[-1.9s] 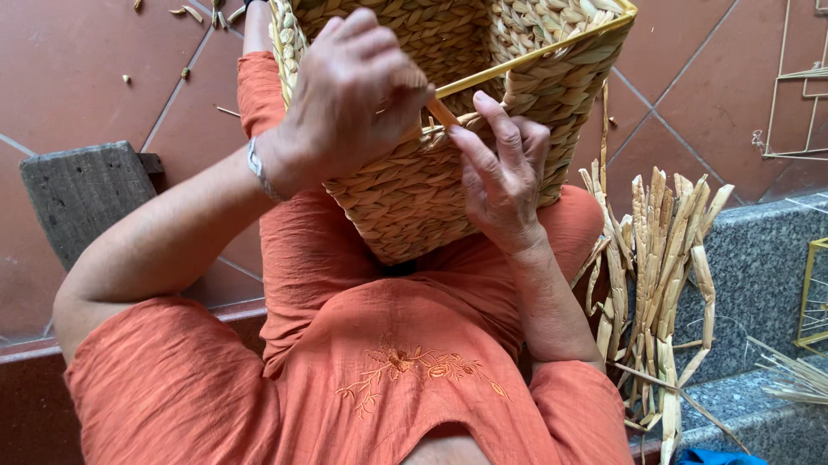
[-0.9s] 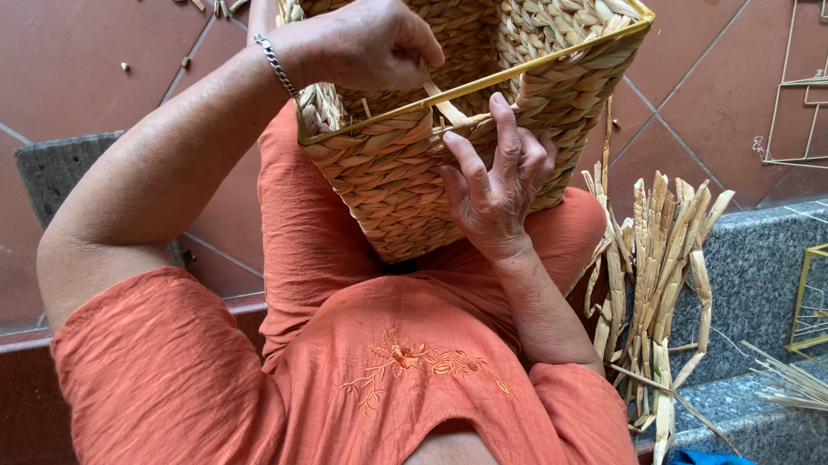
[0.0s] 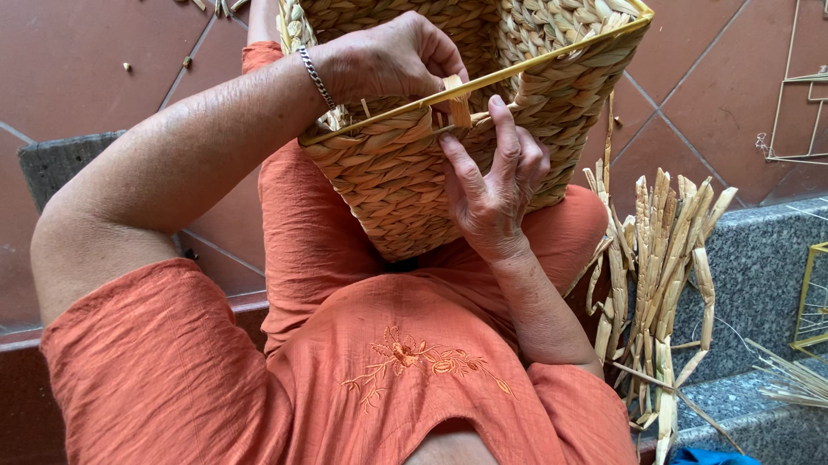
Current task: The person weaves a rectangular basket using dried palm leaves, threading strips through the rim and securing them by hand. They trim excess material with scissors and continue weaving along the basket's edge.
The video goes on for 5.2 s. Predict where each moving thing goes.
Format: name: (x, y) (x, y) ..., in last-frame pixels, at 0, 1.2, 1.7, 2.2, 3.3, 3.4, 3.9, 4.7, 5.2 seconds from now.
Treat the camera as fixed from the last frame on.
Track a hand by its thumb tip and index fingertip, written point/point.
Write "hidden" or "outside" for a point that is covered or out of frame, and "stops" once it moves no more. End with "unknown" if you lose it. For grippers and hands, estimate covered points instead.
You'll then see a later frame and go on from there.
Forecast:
short dried leaf strip: (457, 98) (448, 153) (446, 141) (468, 89) (447, 101) (448, 100) (446, 113) (438, 151) (439, 146)
left hand: (459, 99)/(462, 91) (420, 191)/(445, 171) (439, 132)/(430, 129) (447, 81)/(470, 63) (436, 88)/(449, 79) (435, 98)/(454, 86) (434, 122)/(442, 114) (432, 67)/(434, 56) (420, 184)/(437, 154)
right hand: (456, 156)/(445, 136) (431, 215)/(439, 211) (463, 142)/(471, 124) (447, 146)/(449, 115) (454, 153)/(441, 140) (454, 154)/(441, 139) (455, 159)/(442, 138) (437, 169)/(449, 167) (447, 153)/(462, 141)

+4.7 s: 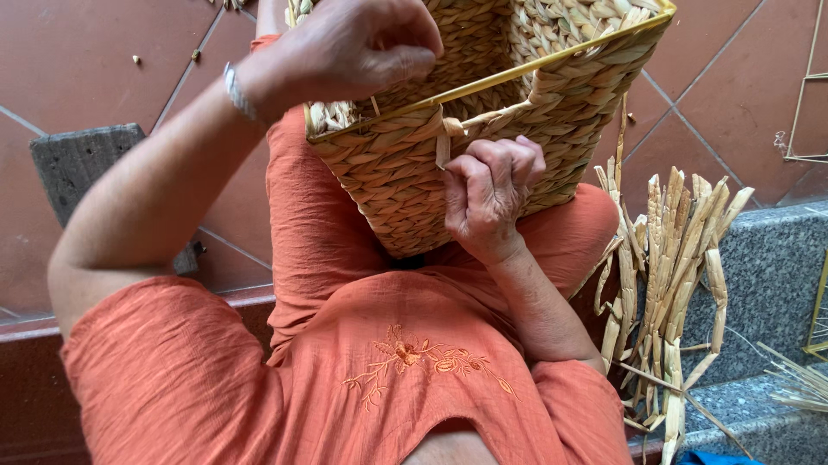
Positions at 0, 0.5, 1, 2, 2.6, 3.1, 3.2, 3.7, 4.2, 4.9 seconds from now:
woven rectangular basket: (471, 106) (463, 104) (465, 105) (463, 104) (456, 110) (456, 117) (455, 114) (449, 109) (449, 111) (457, 107)
short dried leaf strip: (442, 147) (443, 142) (444, 154) (440, 140) (431, 142) (425, 149) stops
left hand: (434, 60)/(437, 49) (423, 181)/(440, 151) (431, 197)/(445, 181) (422, 170)/(436, 146) (423, 195)/(427, 174) (426, 98)/(429, 81) (427, 99)/(424, 91) (434, 88)/(426, 86) (424, 123)/(424, 59) (428, 135)/(392, 58)
right hand: (441, 166)/(453, 164) (450, 151)/(466, 137) (459, 111)/(464, 109) (450, 135)/(452, 118) (610, 217)/(611, 210) (547, 301)/(543, 299) (539, 304)/(541, 302) (535, 324)/(549, 313) (530, 322)/(551, 320) (549, 300)/(585, 251)

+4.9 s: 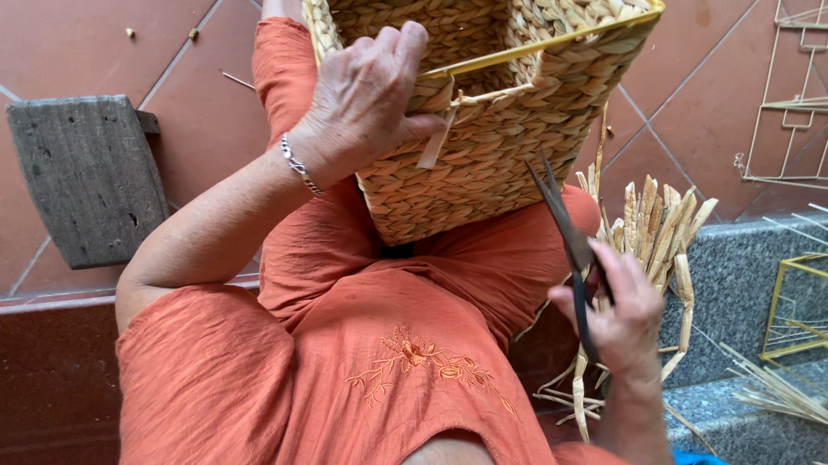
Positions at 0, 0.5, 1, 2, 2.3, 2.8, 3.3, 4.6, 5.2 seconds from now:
woven rectangular basket: (472, 101) (470, 84) (467, 79) (467, 85) (471, 89) (470, 100) (469, 94) (474, 100) (476, 99)
black-handled scissors: (577, 252) (566, 172) (557, 159) (549, 152) (589, 237) (594, 268) hidden hidden hidden
short dried leaf strip: (436, 139) (436, 139) (436, 139) (436, 139) (436, 139) hidden hidden (455, 109) (455, 100)
left hand: (440, 127)/(412, 47) (447, 129)/(426, 57) (448, 125)/(430, 59) (439, 118)/(442, 49) (446, 109)/(462, 53) (422, 156)/(438, 134) (449, 86)/(451, 81) (433, 94)/(454, 86) (445, 96)/(455, 88)
right hand: (551, 294)/(586, 247) (551, 220)/(593, 162) (544, 208)/(584, 143) (542, 183)/(599, 161) (566, 261)/(586, 220) (570, 272)/(594, 270) (541, 301)/(557, 296) (458, 147)/(463, 129) (460, 149)/(448, 130)

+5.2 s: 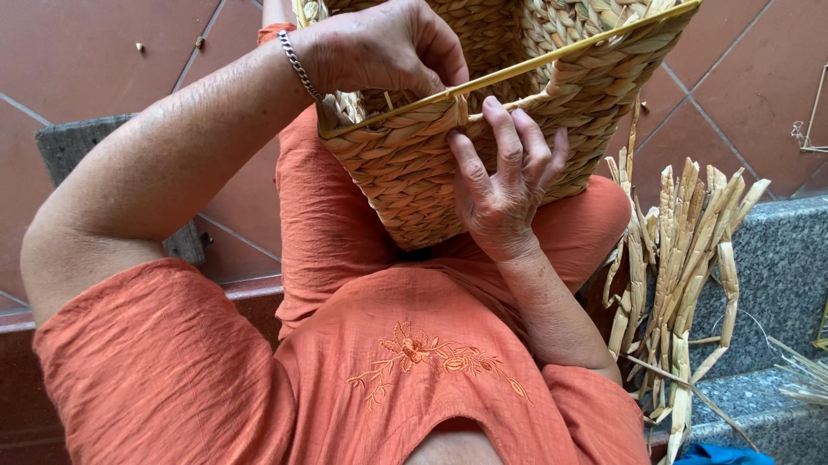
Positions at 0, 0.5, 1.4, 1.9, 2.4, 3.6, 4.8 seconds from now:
woven rectangular basket: (481, 103) (480, 101) (479, 103) (484, 102) (481, 101) (483, 99) (418, 44)
short dried leaf strip: (459, 106) (461, 110) (445, 150) (442, 137) (443, 122) hidden hidden
left hand: (450, 101)/(460, 93) (445, 112)/(453, 104) (461, 72)/(468, 87) (419, 133)/(426, 109) (411, 128)/(417, 111) (347, 129)/(298, 55) (286, 2)/outside
right hand: (467, 154)/(453, 136) (457, 153)/(456, 136) (436, 169)/(446, 168) (445, 142)/(467, 140) (433, 139)/(433, 126) (605, 121)/(645, 107) (553, 130)/(543, 121)

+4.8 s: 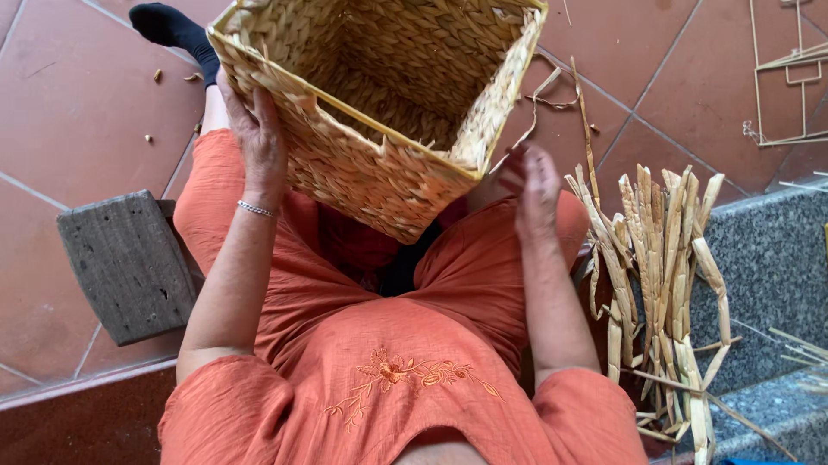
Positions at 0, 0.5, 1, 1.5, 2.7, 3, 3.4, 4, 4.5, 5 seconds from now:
woven rectangular basket: (382, 97) (385, 114) (404, 87) (409, 82) (356, 88) (353, 92) (351, 88) (351, 97) (358, 97) (360, 97)
long dried leaf strip: hidden hidden hidden hidden (418, 129) (416, 133) (443, 222) (472, 164) (437, 180) (321, 158)
left hand: (257, 89)/(225, 62) (259, 147)/(234, 129) outside (353, 114)/(356, 86) (237, 106)/(255, 96) (394, 175)/(381, 128) (383, 146)/(380, 134) (381, 144)/(389, 123) (395, 177)/(399, 150) (362, 123)/(376, 123)
right hand: (526, 151)/(521, 141) (554, 57)/(533, 41) (571, 144)/(538, 113) (548, 117)/(557, 98) (436, 126)/(435, 116) (436, 124)/(442, 105) (424, 144)/(421, 139) (482, 157)/(482, 171) (459, 221)/(460, 218) (418, 128)/(409, 119)

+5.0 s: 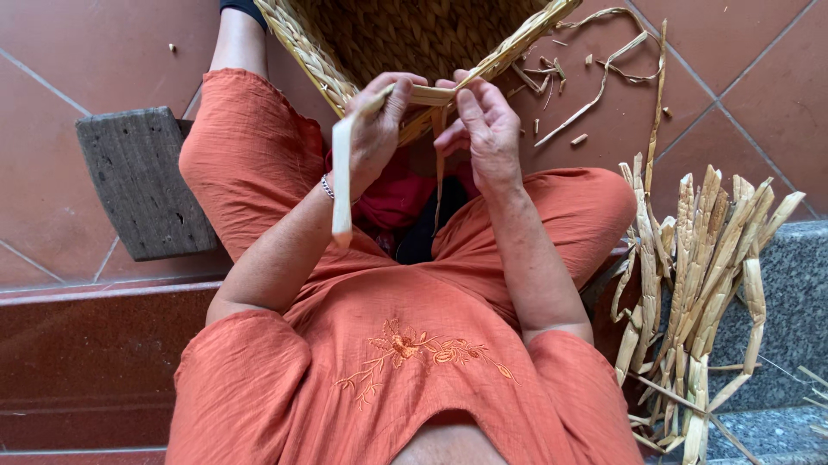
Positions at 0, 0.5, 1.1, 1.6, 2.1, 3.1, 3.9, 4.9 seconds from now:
woven rectangular basket: (408, 49) (403, 51) (400, 53) (406, 54) (403, 50) (391, 48) (385, 44) (408, 50)
long dried leaf strip: (356, 116) (347, 78) (357, 24) (388, 24) (381, 41) (436, 51) (415, 47) (485, 114)
left hand: (406, 80)/(421, 81) (380, 41)/(411, 42) outside outside (446, 71)/(438, 62) (465, 91)/(458, 78) (470, 87)/(464, 66) (468, 117)/(474, 71)
right hand: (469, 93)/(459, 79) (495, 65)/(487, 66) (482, 102)/(483, 98) (472, 103)/(492, 84) (472, 102)/(491, 85) (474, 105)/(485, 94) (473, 109)/(482, 102) (485, 138)/(492, 135)

